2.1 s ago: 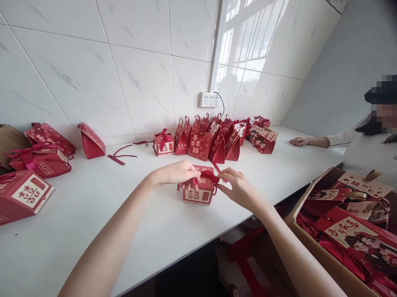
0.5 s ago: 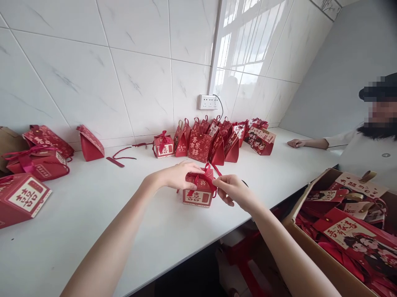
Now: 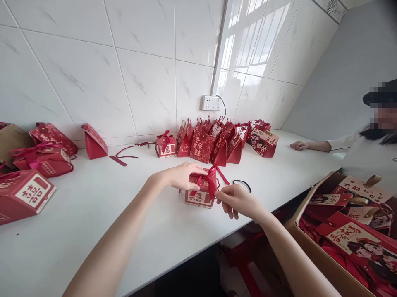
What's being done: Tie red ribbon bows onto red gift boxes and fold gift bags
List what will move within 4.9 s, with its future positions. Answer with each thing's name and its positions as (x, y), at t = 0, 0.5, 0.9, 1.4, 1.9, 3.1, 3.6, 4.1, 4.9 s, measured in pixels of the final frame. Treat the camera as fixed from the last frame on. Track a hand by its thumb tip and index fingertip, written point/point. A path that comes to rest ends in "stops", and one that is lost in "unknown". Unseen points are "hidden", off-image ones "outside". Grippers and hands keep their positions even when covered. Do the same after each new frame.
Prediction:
red gift box with cream label: (200, 190) (200, 190) (198, 188) (200, 190) (201, 188) hidden (199, 188) (200, 188) (210, 204)
red satin ribbon: (210, 178) (210, 178) (208, 177) (208, 176) (206, 176) (204, 177) (204, 177) (207, 179) (212, 194)
left hand: (200, 189)/(211, 175) (201, 189)/(210, 175) (200, 190)/(210, 176) (201, 191)/(210, 176) (202, 178)/(208, 167) unknown
right hand: (214, 192)/(220, 201) (215, 189)/(211, 190) (202, 201)/(199, 204) (213, 170)/(214, 172) (216, 173)/(217, 181) (202, 193)/(199, 182) (201, 193)/(197, 184) (202, 196)/(196, 194) (220, 181)/(229, 199)

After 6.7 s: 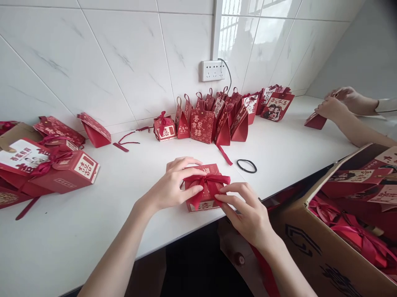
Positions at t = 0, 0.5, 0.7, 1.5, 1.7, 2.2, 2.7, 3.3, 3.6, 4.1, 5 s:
red gift box with cream label: (203, 189) (204, 188) (203, 189) (204, 185) (202, 185) (203, 186) (205, 182) (208, 177) stops
red satin ribbon: (205, 180) (208, 183) (207, 183) (205, 177) (205, 177) (205, 177) (206, 171) (208, 164) stops
left hand: (200, 185)/(206, 177) (202, 188)/(211, 179) (203, 188)/(211, 176) (209, 203)/(220, 190) (208, 204)/(221, 192) (207, 202)/(221, 194) (206, 193)/(224, 188) (190, 147)/(186, 158) (197, 155)/(191, 162) (195, 160)/(191, 167) (191, 167)/(188, 181)
right hand: (223, 200)/(214, 199) (221, 207)/(214, 206) (225, 209)/(222, 206) (222, 164)/(228, 178) (220, 162)/(223, 175) (217, 162)/(219, 172) (221, 155)/(220, 165) (228, 157)/(228, 175) (224, 161)/(228, 177) (227, 162)/(232, 175) (219, 177)/(221, 200)

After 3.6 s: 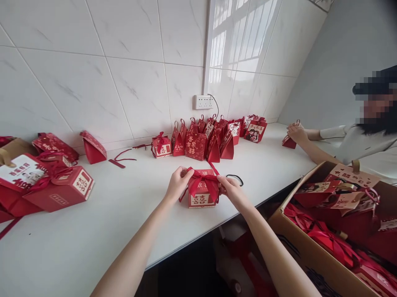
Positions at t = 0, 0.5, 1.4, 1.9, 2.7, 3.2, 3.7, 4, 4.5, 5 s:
left hand: (194, 170)/(188, 177) (192, 175)/(188, 181) (189, 180)/(186, 193) (194, 187)/(188, 198) (195, 193)/(197, 172) (192, 191)/(199, 183) (196, 195)/(203, 194) (209, 196)/(211, 197) (208, 196)/(217, 189) (208, 199)/(217, 193)
right hand: (217, 175)/(221, 189) (219, 176)/(224, 187) (213, 188)/(215, 209) (214, 191)/(215, 210) (212, 191)/(215, 209) (218, 195)/(214, 188) (214, 192)/(208, 190) (216, 193)/(207, 190) (220, 179)/(220, 182) (213, 168)/(211, 172)

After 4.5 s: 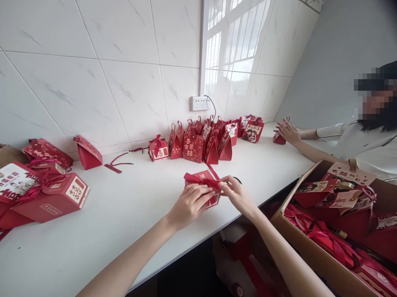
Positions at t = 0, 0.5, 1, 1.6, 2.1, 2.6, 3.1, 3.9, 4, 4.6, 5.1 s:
red gift box with cream label: (204, 189) (204, 189) (203, 190) (203, 192) (202, 194) (202, 193) (203, 192) (202, 193) (202, 193) (197, 191) (196, 192)
red satin ribbon: (204, 181) (204, 179) (198, 177) (198, 179) (199, 180) (202, 180) (203, 181) (201, 179) (201, 179) (199, 176) (193, 177)
left hand: (207, 200)/(216, 192) (208, 203)/(216, 196) (208, 202)/(217, 196) (205, 203)/(214, 199) (190, 175)/(185, 177) (190, 177)/(186, 189) (190, 181)/(185, 191) (183, 175)/(181, 179) (184, 176)/(180, 174) (193, 175)/(194, 167) (186, 167)/(192, 167)
right hand: (219, 181)/(219, 184) (212, 171)/(210, 175) (201, 178)/(199, 179) (206, 176)/(202, 183) (205, 176)/(202, 184) (215, 170)/(216, 181) (215, 173)/(221, 183) (224, 177)/(228, 178) (205, 188)/(211, 188) (199, 182)/(197, 184) (198, 180)/(196, 180)

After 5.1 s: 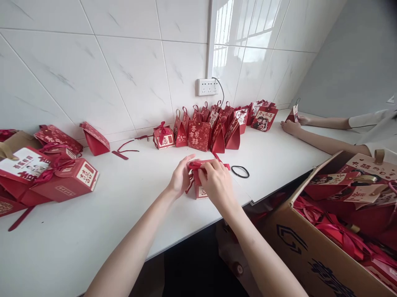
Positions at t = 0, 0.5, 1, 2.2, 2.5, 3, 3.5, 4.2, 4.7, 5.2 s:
red gift box with cream label: (200, 181) (204, 181) (207, 181) (211, 183) (211, 183) (211, 183) (210, 183) (213, 183) stops
red satin ribbon: (198, 166) (207, 167) (211, 169) (216, 171) (216, 171) (215, 171) (216, 170) (216, 167) (216, 167) (213, 171)
left hand: (190, 155)/(197, 155) (213, 165)/(200, 157) (215, 169)/(200, 158) (214, 171)/(207, 165) (214, 170)/(207, 166) (213, 171)/(206, 168) (213, 168)/(207, 165) (213, 162)/(204, 164) (207, 164)/(202, 166) (204, 166)/(198, 165)
right hand: (202, 169)/(200, 169) (211, 178)/(202, 176) (216, 181)/(205, 178) (231, 178)/(236, 194) (235, 184)/(239, 200) (239, 187)/(243, 204) (235, 192)/(237, 207) (225, 169)/(222, 162) (225, 162)/(225, 165) (227, 164)/(228, 167)

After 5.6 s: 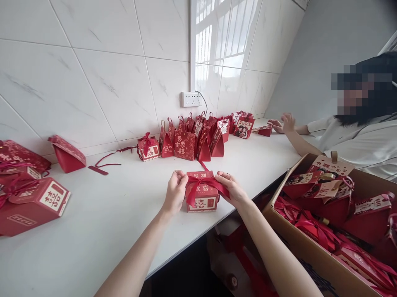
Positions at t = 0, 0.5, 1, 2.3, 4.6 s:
red gift box with cream label: (202, 192) (204, 193) (205, 193) outside hidden
red satin ribbon: (202, 181) (203, 181) (204, 183) outside hidden
left hand: (189, 175)/(182, 177) (190, 174)/(186, 178) (205, 186)/(193, 170) (200, 194)/(203, 196) unknown
right hand: (214, 175)/(219, 176) (225, 176)/(220, 175) (211, 203)/(214, 167) outside (223, 136)/(224, 134)

